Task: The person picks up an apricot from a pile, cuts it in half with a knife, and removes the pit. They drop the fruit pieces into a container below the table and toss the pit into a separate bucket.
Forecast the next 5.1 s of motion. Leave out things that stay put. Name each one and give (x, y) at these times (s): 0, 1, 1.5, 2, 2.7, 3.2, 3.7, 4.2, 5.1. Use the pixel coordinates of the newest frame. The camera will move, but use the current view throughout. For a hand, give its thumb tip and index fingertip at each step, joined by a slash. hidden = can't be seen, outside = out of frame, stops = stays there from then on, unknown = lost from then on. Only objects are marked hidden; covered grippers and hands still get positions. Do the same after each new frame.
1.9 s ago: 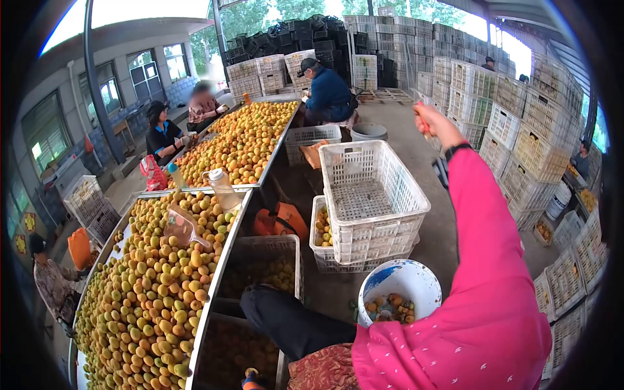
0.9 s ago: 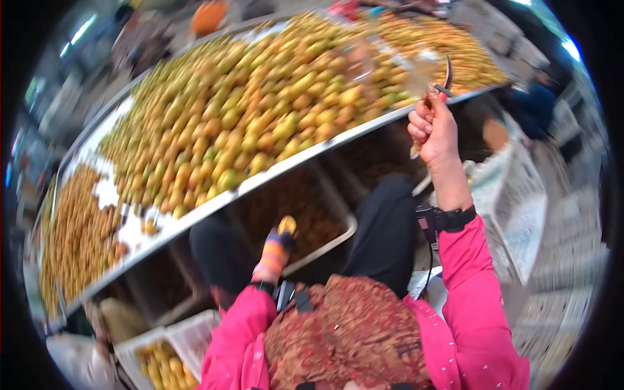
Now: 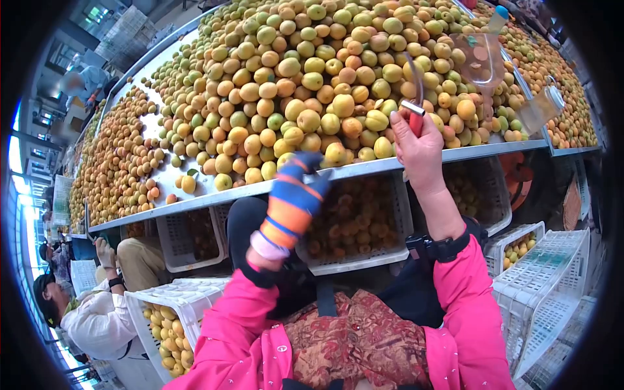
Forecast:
curved knife with red handle: (414, 109) (369, 113) (351, 119) (350, 123) (359, 117) (360, 123) (347, 124) (352, 128) (351, 128)
yellow-orange apricot: hidden (335, 93) (327, 98) (305, 90) (315, 96) (311, 100) (316, 99) (328, 106) (321, 106)
left hand: (331, 175)/(325, 159) (317, 92)/(346, 88) (312, 96)/(334, 86) (292, 91)/(312, 83) (320, 111)/(315, 78) (318, 116)/(317, 83) (319, 110)/(317, 83) (329, 112)/(335, 91) (320, 109)/(327, 88)
right hand: (396, 116)/(400, 120) (362, 118)/(365, 129) (340, 123)/(341, 128) (347, 125)/(350, 137) (354, 119)/(353, 127) (353, 125)/(364, 137) (339, 128)/(346, 129) (346, 136)/(349, 139) (348, 131)/(350, 140)

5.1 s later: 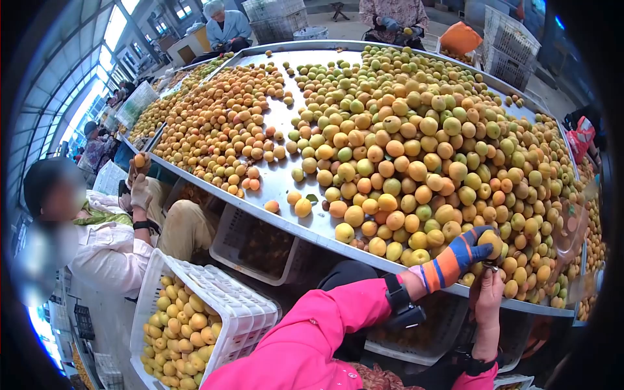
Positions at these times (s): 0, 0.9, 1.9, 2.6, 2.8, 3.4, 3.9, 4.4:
curved knife with red handle: (490, 267) (487, 269) (504, 283) (526, 285) (535, 282) (535, 280) (539, 280) hidden
yellow-orange apricot: (489, 245) (485, 249) (502, 255) hidden hidden hidden hidden hidden
left hand: (493, 251)/(497, 230) (488, 259)/(486, 240) (501, 249)/(501, 250) (526, 264)/(522, 270) (530, 266)/(525, 273) (539, 275)/(531, 286) (536, 274)/(529, 281) (539, 289)/(533, 297)
right hand: (489, 270)/(482, 274) (483, 269)/(478, 273) (498, 291)/(493, 293) (524, 288)/(520, 280) (531, 284)/(525, 278) (537, 280)/(523, 277) (540, 279)/(524, 283) (532, 279)/(520, 269)

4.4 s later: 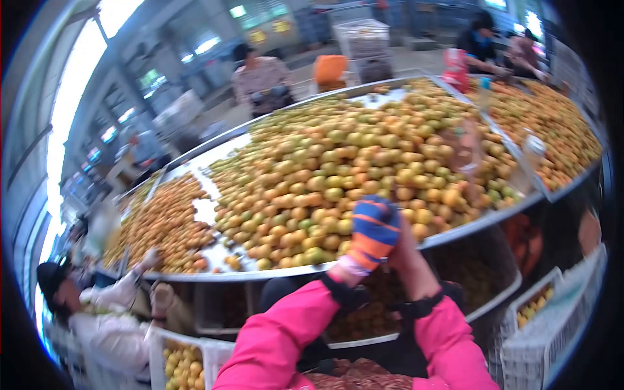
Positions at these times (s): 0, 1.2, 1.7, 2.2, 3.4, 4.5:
curved knife with red handle: hidden hidden (352, 183) (346, 216) (374, 193) (401, 186)
yellow-orange apricot: hidden (401, 141) (348, 202) hidden (363, 210) (365, 229)
yellow-orange apricot half: hidden (305, 217) (291, 211) (327, 222) hidden hidden
left hand: (391, 209)/(386, 217) (298, 196)/(307, 199) (274, 195)/(287, 201) (311, 209)/(329, 212) (366, 257)/(369, 257) (351, 212)/(369, 215)
right hand: (394, 208)/(374, 210) (403, 127)/(395, 126) (359, 183)/(345, 191) (339, 225)/(346, 219) (363, 198)/(364, 198) (397, 177)/(390, 197)

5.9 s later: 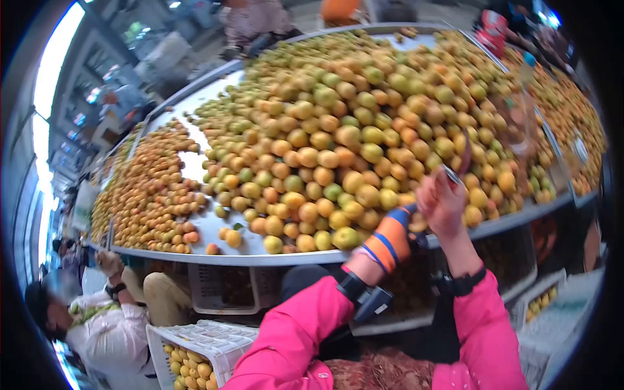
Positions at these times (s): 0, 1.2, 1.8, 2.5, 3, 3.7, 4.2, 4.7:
curved knife with red handle: (452, 175) (491, 184) (478, 177) (482, 172) (477, 169) (483, 176) (480, 172) (481, 166)
left hand: (426, 234)/(430, 213) (408, 185)/(424, 204) (418, 212)/(421, 195) (420, 213)/(422, 202) (428, 205)/(427, 208) (419, 199)/(420, 203) (404, 194)/(413, 198) (421, 221)/(425, 197)
right hand: (443, 169)/(439, 192) (485, 170)/(464, 191) (473, 166)/(458, 186) (475, 165)/(459, 187) (476, 160)/(458, 180) (481, 165)/(459, 182) (481, 162)/(457, 183) (479, 155)/(464, 175)

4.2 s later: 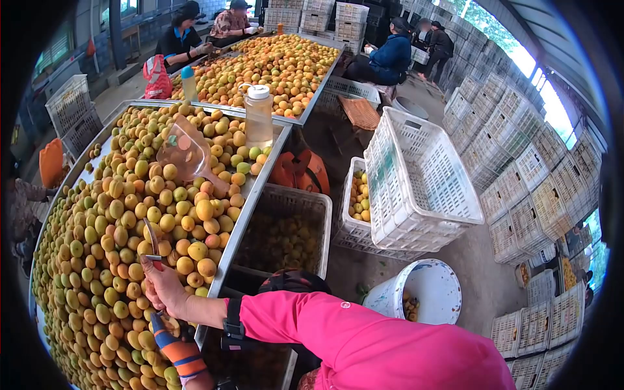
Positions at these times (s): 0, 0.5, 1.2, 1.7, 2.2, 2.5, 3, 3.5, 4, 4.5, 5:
curved knife with red handle: (154, 258) (151, 253) (135, 321) (137, 313) (140, 259) (148, 244) (143, 282) (136, 309) (133, 314) (141, 335) (142, 324)
yellow-green apricot: (174, 375) (174, 375) (174, 375) (174, 375) (174, 375) (174, 375) (172, 373) (140, 322) (115, 337) (120, 349) (119, 334)
left hand: (156, 315)/(163, 310) (176, 323)/(161, 306) (130, 323)/(133, 312) (134, 324)/(136, 318) (200, 329)/(193, 320) (239, 349)/(237, 346) (177, 371)/(160, 371) (148, 327)/(129, 313) (106, 344)/(103, 323) (100, 356)/(112, 337) (116, 335)/(109, 326)
right hand: (144, 255)/(153, 284) (142, 249)/(148, 276) (138, 338)/(134, 321) (138, 320)/(142, 313) (142, 265)/(146, 264) (141, 260)/(145, 258) (140, 295)/(143, 284) (138, 321)/(136, 316) (134, 320)/(142, 321) (142, 343)/(152, 334) (143, 334)/(150, 332)

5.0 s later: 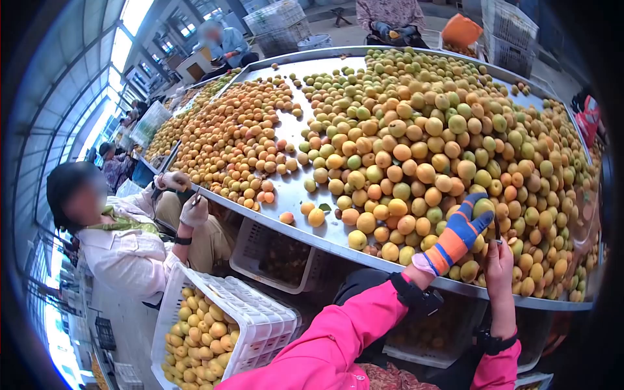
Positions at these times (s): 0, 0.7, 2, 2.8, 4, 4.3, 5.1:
curved knife with red handle: (498, 240) (501, 239) (492, 248) (490, 242) (528, 237) (525, 241) (527, 243)
yellow-green apricot: (483, 210) (493, 219) (472, 218) (492, 219) (512, 238) (507, 244) hidden
left hand: (491, 212)/(486, 196) (499, 223)/(491, 212) (461, 190)/(484, 209) (493, 217)/(498, 211) (515, 232)/(516, 223) (509, 230)/(510, 233) (524, 234)/(520, 243)
right hand: (491, 242)/(487, 245) (487, 246)/(491, 235) (488, 251)/(487, 257) (485, 244)/(484, 244) (521, 240)/(519, 240) (514, 244)/(519, 240) (524, 246)/(515, 247)

